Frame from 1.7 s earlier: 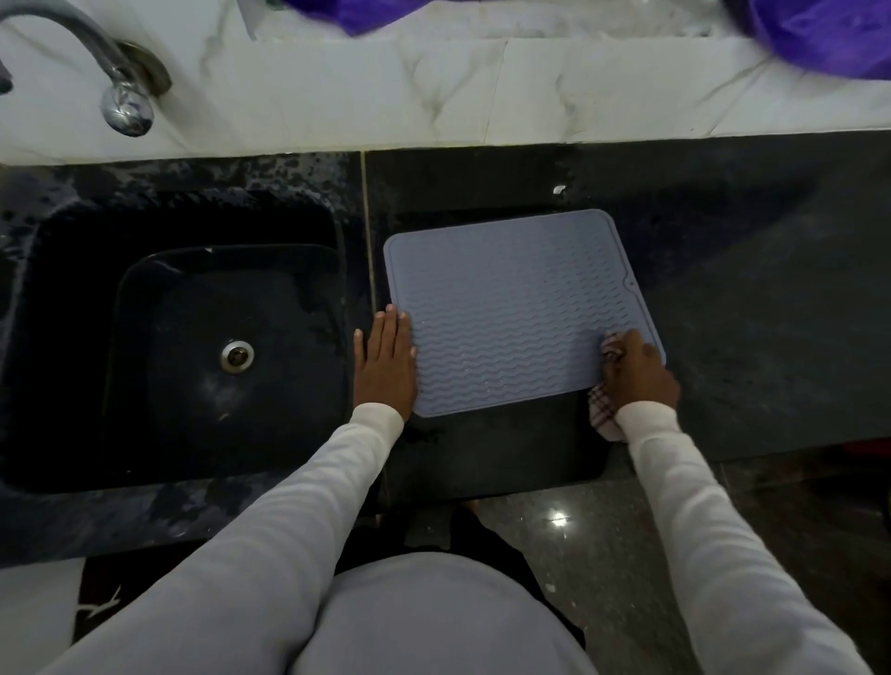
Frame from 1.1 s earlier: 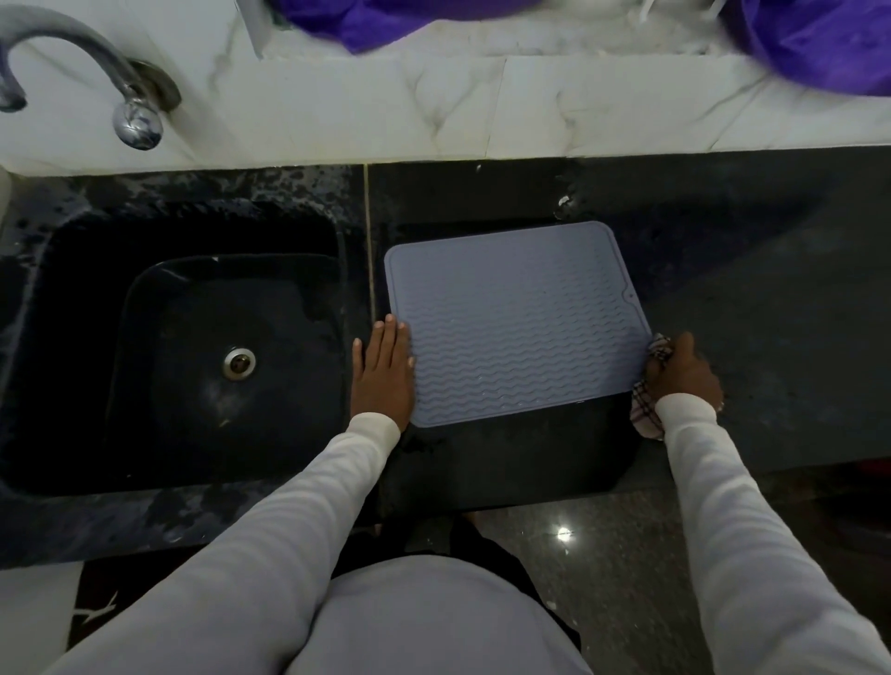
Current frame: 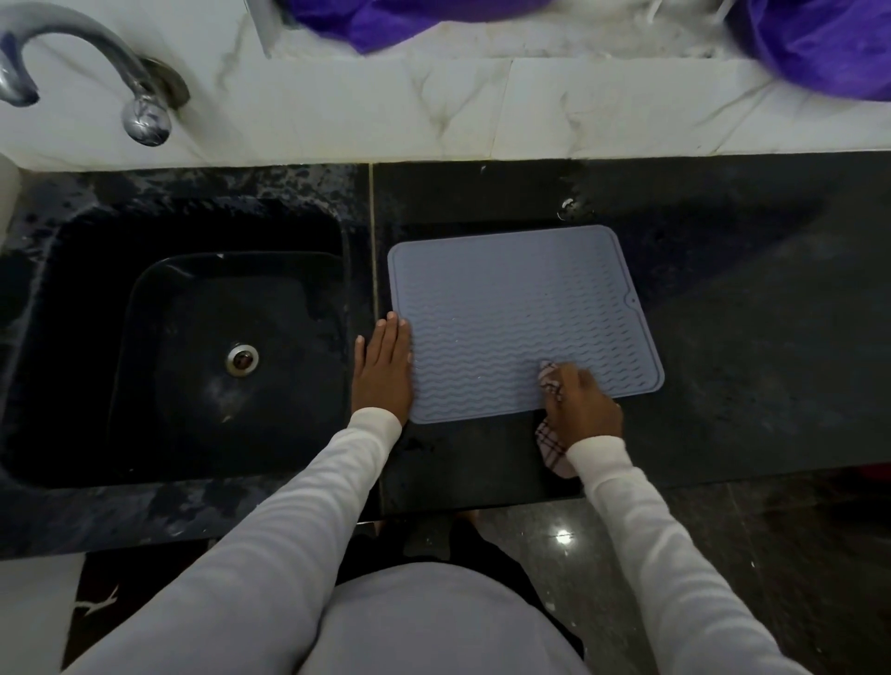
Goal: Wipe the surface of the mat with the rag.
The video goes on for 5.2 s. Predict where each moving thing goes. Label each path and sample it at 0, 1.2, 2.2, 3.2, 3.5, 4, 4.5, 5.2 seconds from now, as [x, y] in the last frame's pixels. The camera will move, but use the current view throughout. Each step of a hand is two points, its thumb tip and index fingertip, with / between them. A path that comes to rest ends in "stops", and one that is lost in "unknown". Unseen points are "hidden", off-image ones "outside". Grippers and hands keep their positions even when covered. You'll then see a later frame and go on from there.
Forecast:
checkered rag: [553, 425] [454, 455] [651, 407] [539, 390] [607, 377] [630, 374] [472, 390] [594, 364]
right hand: [547, 388]/[564, 380] [433, 422]/[436, 402] [650, 368]/[672, 367] [540, 375]/[540, 352] [612, 353]/[616, 338] [638, 341]/[652, 337] [409, 389]/[412, 351] [596, 332]/[600, 321]

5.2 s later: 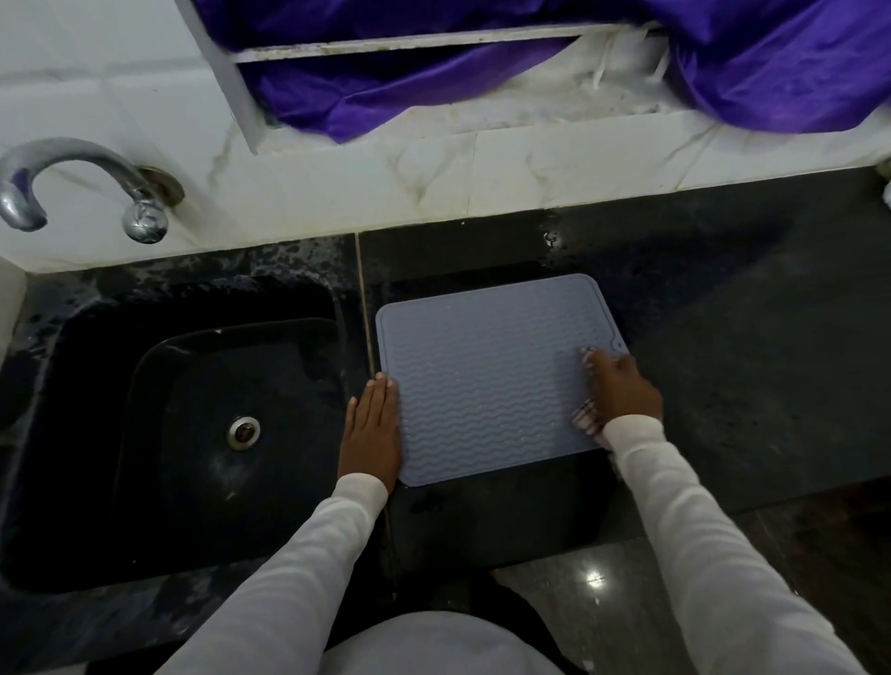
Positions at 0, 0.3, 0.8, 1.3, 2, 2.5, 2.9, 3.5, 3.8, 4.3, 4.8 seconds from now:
checkered rag: [592, 404] [621, 395] [576, 361] [441, 441] [606, 390] [606, 385] [547, 369] [452, 416] [457, 412] [609, 368] [598, 372]
right hand: [589, 371]/[591, 360] [626, 367]/[633, 362] [572, 356]/[578, 346] [436, 438]/[432, 411] [611, 357]/[614, 347] [620, 356]/[626, 345] [542, 362]/[547, 358] [413, 408]/[414, 393] [463, 392]/[459, 377] [617, 330]/[624, 328] [602, 332]/[614, 328]

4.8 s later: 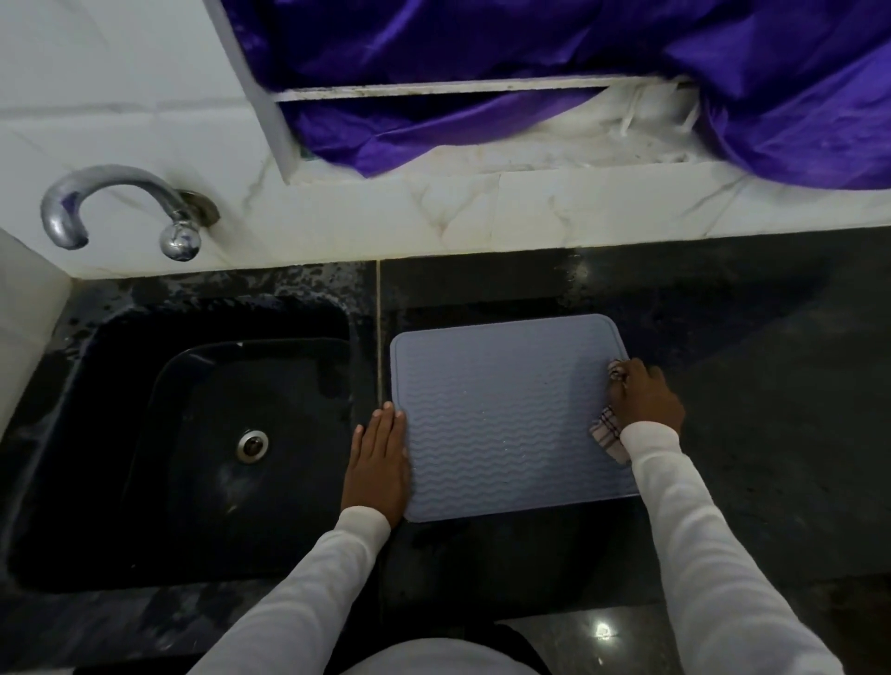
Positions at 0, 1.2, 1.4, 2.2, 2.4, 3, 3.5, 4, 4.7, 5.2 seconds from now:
checkered rag: [610, 420] [429, 412] [498, 410] [607, 396] [558, 377] [411, 372] [553, 359] [594, 359] [458, 409] [493, 379]
left hand: [402, 446]/[396, 410] [400, 411]/[389, 371] [394, 404]/[389, 368] [402, 408]/[395, 365] [404, 408]/[398, 368] [413, 409]/[401, 380] [402, 410]/[397, 371] stops
right hand: [616, 380]/[629, 376] [433, 391]/[433, 371] [508, 385]/[501, 368] [621, 363]/[629, 358] [558, 335]/[564, 331] [408, 350]/[410, 339] [566, 329]/[573, 324] [614, 319]/[625, 328] [424, 384]/[424, 360] [503, 346]/[497, 331]

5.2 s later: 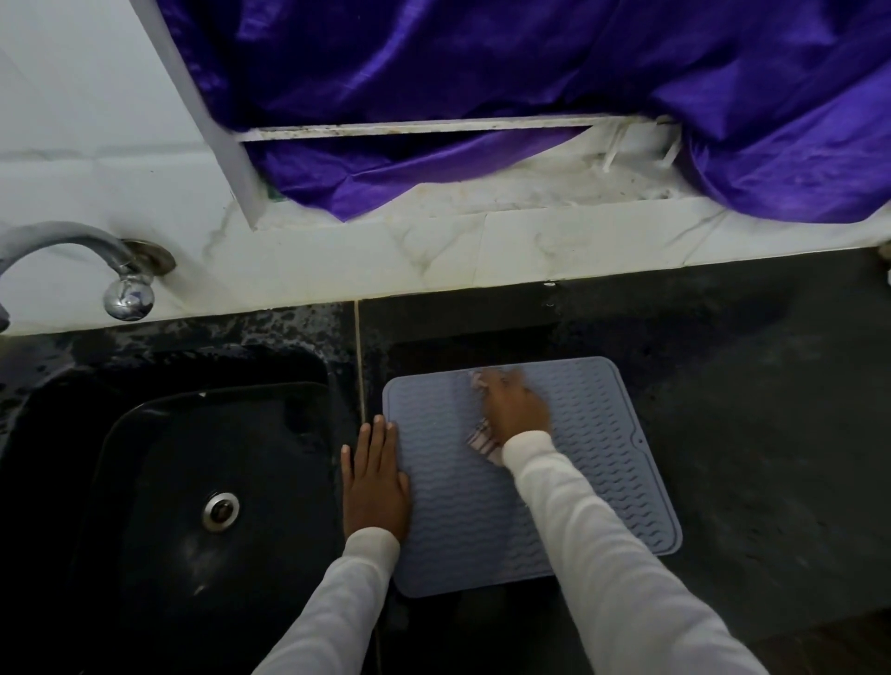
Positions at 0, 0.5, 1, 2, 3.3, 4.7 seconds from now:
checkered rag: [487, 429] [579, 413] [471, 441] [410, 446] [439, 516] [442, 486]
left hand: [394, 472]/[388, 424] [394, 470]/[388, 424] [390, 466]/[383, 419] [380, 430]/[379, 389] stops
right hand: [496, 393]/[488, 376] [595, 381]/[599, 375] [455, 400]/[460, 387] [391, 412]/[388, 402] [409, 466]/[407, 455] [406, 465]/[391, 451]

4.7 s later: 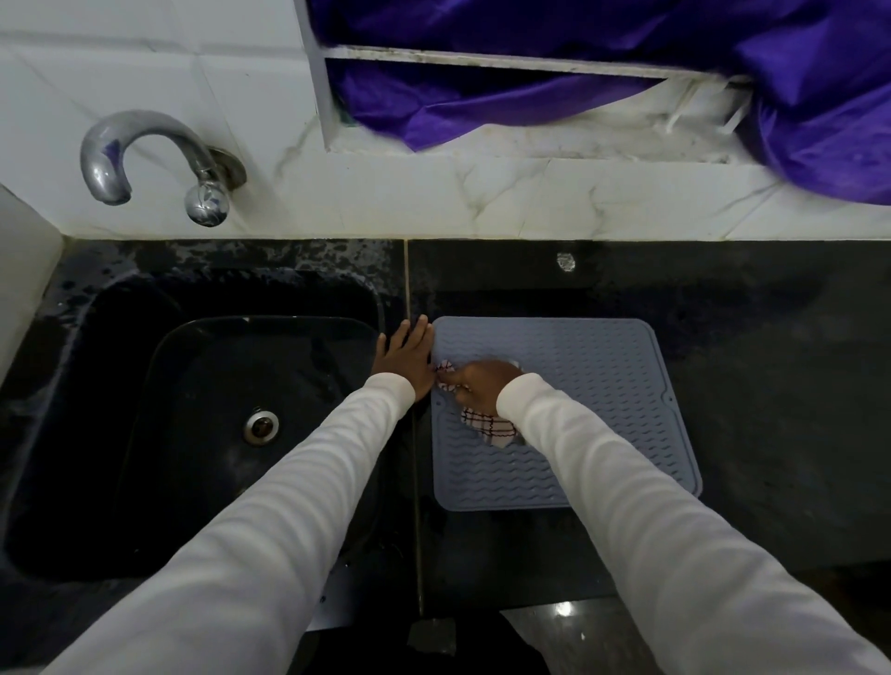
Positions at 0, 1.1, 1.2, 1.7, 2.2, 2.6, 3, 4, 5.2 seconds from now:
checkered rag: [483, 415] [487, 459] [487, 466] [471, 474] [476, 477] [496, 495] [490, 415] [508, 488] [511, 520]
left hand: [431, 362]/[428, 323] [427, 362]/[427, 325] [427, 362]/[427, 325] [428, 361]/[427, 324] [427, 361]/[427, 325] [428, 361]/[428, 324] [432, 365]/[426, 324] [430, 363]/[424, 327] [459, 404]/[441, 373]
right hand: [452, 391]/[435, 380] [446, 466]/[446, 449] [448, 473]/[443, 452] [452, 426]/[444, 401] [444, 454]/[443, 427] [460, 448]/[450, 433] [456, 409]/[459, 373] [489, 506]/[474, 476] [478, 490]/[478, 479]

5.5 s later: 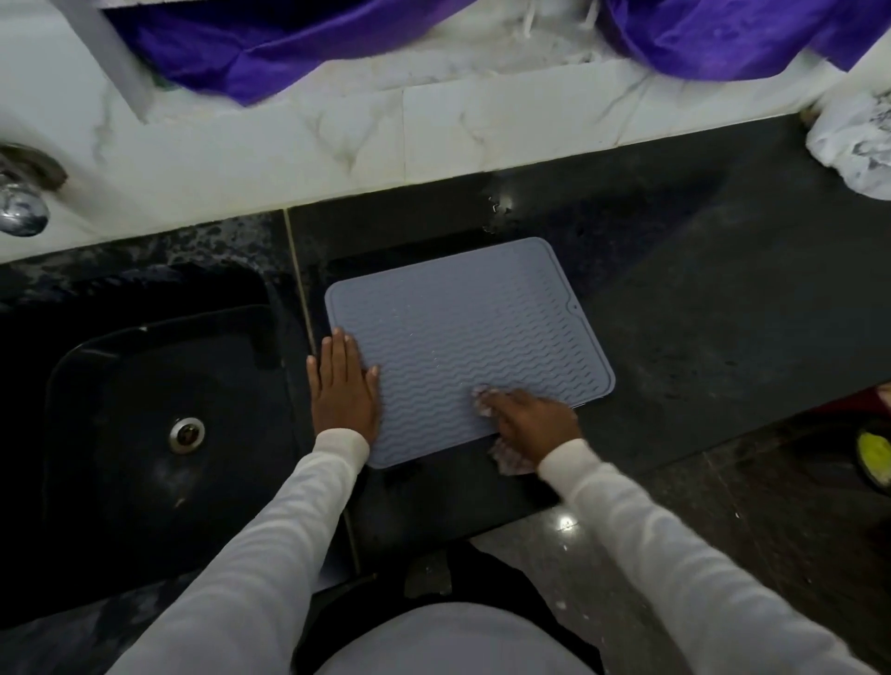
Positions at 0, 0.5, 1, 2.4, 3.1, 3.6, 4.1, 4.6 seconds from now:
checkered rag: [505, 437] [604, 397] [528, 284] [569, 335] [568, 322] [591, 372] [587, 358] [610, 433]
left hand: [370, 367]/[344, 339] [371, 367]/[344, 338] [458, 295]/[451, 257] [474, 296]/[455, 255] stops
right hand: [494, 416]/[487, 395] [598, 366]/[606, 357] [497, 278]/[491, 249] [564, 308]/[560, 289] [552, 306]/[562, 299] [580, 341]/[575, 334] [588, 327]/[596, 321] [606, 398]/[609, 388]

